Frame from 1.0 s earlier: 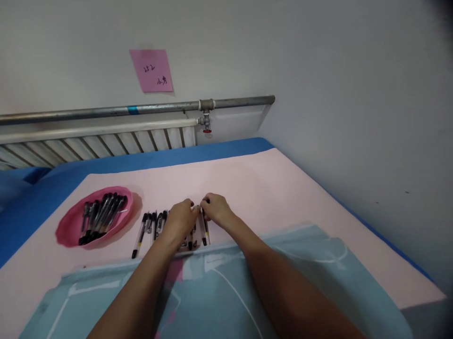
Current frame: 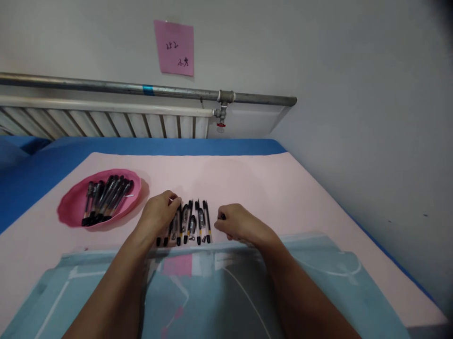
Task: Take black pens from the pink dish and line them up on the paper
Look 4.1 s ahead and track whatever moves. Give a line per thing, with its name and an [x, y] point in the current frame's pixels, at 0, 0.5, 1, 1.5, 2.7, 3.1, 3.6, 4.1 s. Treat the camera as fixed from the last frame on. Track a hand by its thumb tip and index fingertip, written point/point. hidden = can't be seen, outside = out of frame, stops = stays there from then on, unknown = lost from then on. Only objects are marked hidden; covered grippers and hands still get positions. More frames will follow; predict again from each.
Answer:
pen cap: [221, 217] [219, 214] [212, 211] [212, 215] [212, 215] hidden hidden hidden
black pen: hidden hidden hidden [95, 187] [200, 190] [207, 200] [208, 206] [206, 210]
pen cap: hidden hidden hidden hidden [207, 180] [214, 190] [216, 197] [227, 190]
left hand: [179, 198]/[178, 201] [179, 200]/[178, 203] [174, 198]/[174, 201] [105, 188]/[108, 189] [198, 196]/[201, 192] [209, 204]/[214, 203] [212, 208]/[215, 199] [210, 210]/[214, 211]
right hand: [220, 223]/[221, 227] [217, 220]/[218, 222] [217, 215]/[215, 216] [220, 208]/[216, 212] [219, 188]/[213, 192] [217, 189]/[213, 199] [218, 192]/[218, 203] [234, 182]/[228, 187]

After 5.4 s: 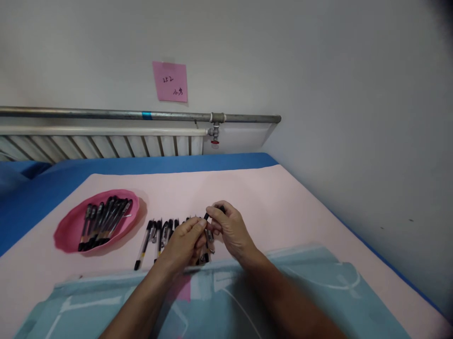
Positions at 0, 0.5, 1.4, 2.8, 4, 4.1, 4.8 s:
black pen: [201, 225] [201, 225] [201, 224] [202, 228] [213, 238] stops
thin ink refill: hidden hidden hidden [214, 213] [219, 236] [220, 237] [215, 237]
pen cap: hidden [223, 211] [222, 212] [235, 202] [223, 212] [224, 213] [223, 224]
left hand: [208, 218]/[211, 229] [208, 219]/[210, 228] [207, 219]/[208, 228] [211, 224]/[211, 236] [208, 216]/[205, 218] [200, 215]/[198, 218] [188, 214]/[188, 216]

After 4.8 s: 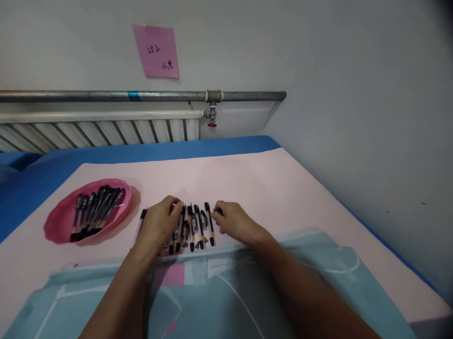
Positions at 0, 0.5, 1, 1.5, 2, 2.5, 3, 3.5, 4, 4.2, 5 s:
pen cap: [218, 211] [222, 231] [217, 224] [216, 224] [213, 220] stops
black pen: hidden hidden hidden hidden hidden [97, 197] [210, 210] [217, 217] [204, 213] stops
pen cap: hidden hidden hidden hidden hidden hidden [216, 196] [235, 194] [227, 200] stops
left hand: [180, 202]/[182, 204] [182, 204]/[182, 207] [180, 203]/[180, 206] [174, 202]/[175, 204] [91, 201]/[92, 201] [108, 198]/[104, 201] [214, 206]/[215, 214] [221, 212]/[223, 222] [213, 211]/[214, 218] stops
right hand: [214, 214]/[216, 220] [227, 239]/[226, 243] [223, 222]/[218, 217] [218, 215]/[215, 217] [216, 211]/[217, 219] [216, 213]/[217, 220] [219, 192]/[210, 198] [237, 182]/[231, 186] [212, 198]/[213, 203] stops

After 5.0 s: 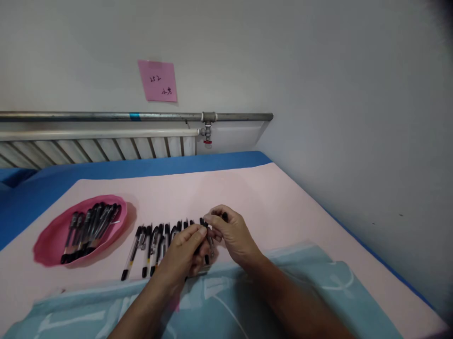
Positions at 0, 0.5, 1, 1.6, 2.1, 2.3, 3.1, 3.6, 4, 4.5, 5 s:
black pen: [201, 233] [200, 231] [198, 230] [198, 231] [200, 231] [200, 230] [201, 234] [200, 231] [221, 243] [218, 238] [215, 239]
thin ink refill: hidden hidden hidden hidden hidden hidden [210, 220] [230, 214] [225, 225] [222, 233] [217, 236]
pen cap: [224, 217] [224, 217] [222, 219] [222, 217] [222, 215] [224, 212] [227, 209] [248, 196] [235, 202] [229, 205] [220, 210]
left hand: [207, 226]/[209, 237] [207, 224]/[204, 231] [206, 225]/[201, 240] [206, 225]/[200, 241] [206, 227]/[202, 241] [207, 227]/[204, 238] [208, 231]/[205, 242] [207, 229]/[203, 239] [222, 222]/[219, 230] [218, 216]/[209, 220] [185, 220]/[180, 226]
right hand: [207, 214]/[210, 216] [206, 215]/[207, 218] [205, 215]/[206, 217] [205, 215]/[203, 217] [207, 214]/[208, 215] [211, 210]/[210, 214] [214, 210]/[219, 209] [237, 199]/[242, 198] [228, 208]/[230, 206] [224, 211]/[224, 210] [217, 213]/[216, 211]

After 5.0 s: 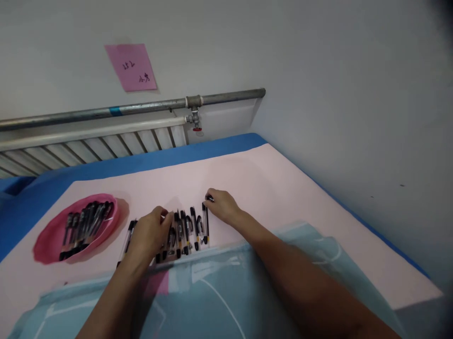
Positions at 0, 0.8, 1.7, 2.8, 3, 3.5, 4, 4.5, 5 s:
pen cap: [210, 198] [216, 225] [205, 218] hidden hidden [208, 221] stops
black pen: hidden hidden hidden hidden hidden hidden hidden [77, 219] [88, 206]
left hand: [171, 211]/[168, 217] [164, 216]/[165, 220] [160, 217]/[160, 221] [161, 217]/[160, 222] [160, 218]/[160, 222] [117, 211]/[119, 213] [92, 213]/[95, 216] [87, 220]/[89, 221] [91, 209]/[97, 210]
right hand: [206, 201]/[206, 199] [216, 231]/[217, 232] [208, 206]/[199, 203] [194, 210]/[187, 208] [192, 211]/[187, 209] [210, 203]/[206, 205] [209, 217]/[206, 219] [210, 210]/[209, 211] [208, 209]/[208, 213]

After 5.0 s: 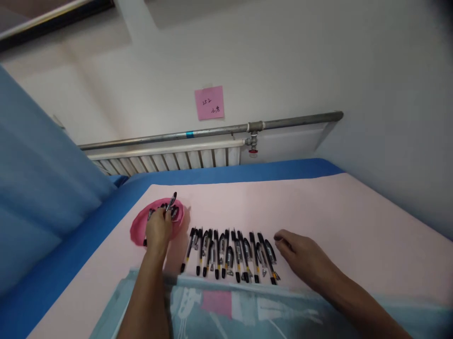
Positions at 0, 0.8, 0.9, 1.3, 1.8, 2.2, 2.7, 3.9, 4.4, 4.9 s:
black pen: [168, 208] [265, 250] [266, 251] [268, 254] [264, 254] stops
pen cap: [173, 199] [274, 235] [274, 236] [302, 226] [288, 239] stops
left hand: [172, 211]/[172, 213] [273, 254]/[270, 245] [274, 254]/[270, 244] [274, 258]/[277, 256] [270, 255]/[273, 258] [272, 252]/[271, 262] [272, 251]/[270, 260] [270, 252]/[267, 260] [269, 252]/[265, 263] [269, 254]/[266, 268]
right hand: [276, 239]/[274, 243] [274, 232]/[270, 246] [274, 233]/[270, 246] [295, 223]/[292, 222] [271, 236]/[274, 242] [269, 235]/[274, 240] [268, 237]/[271, 241] stops

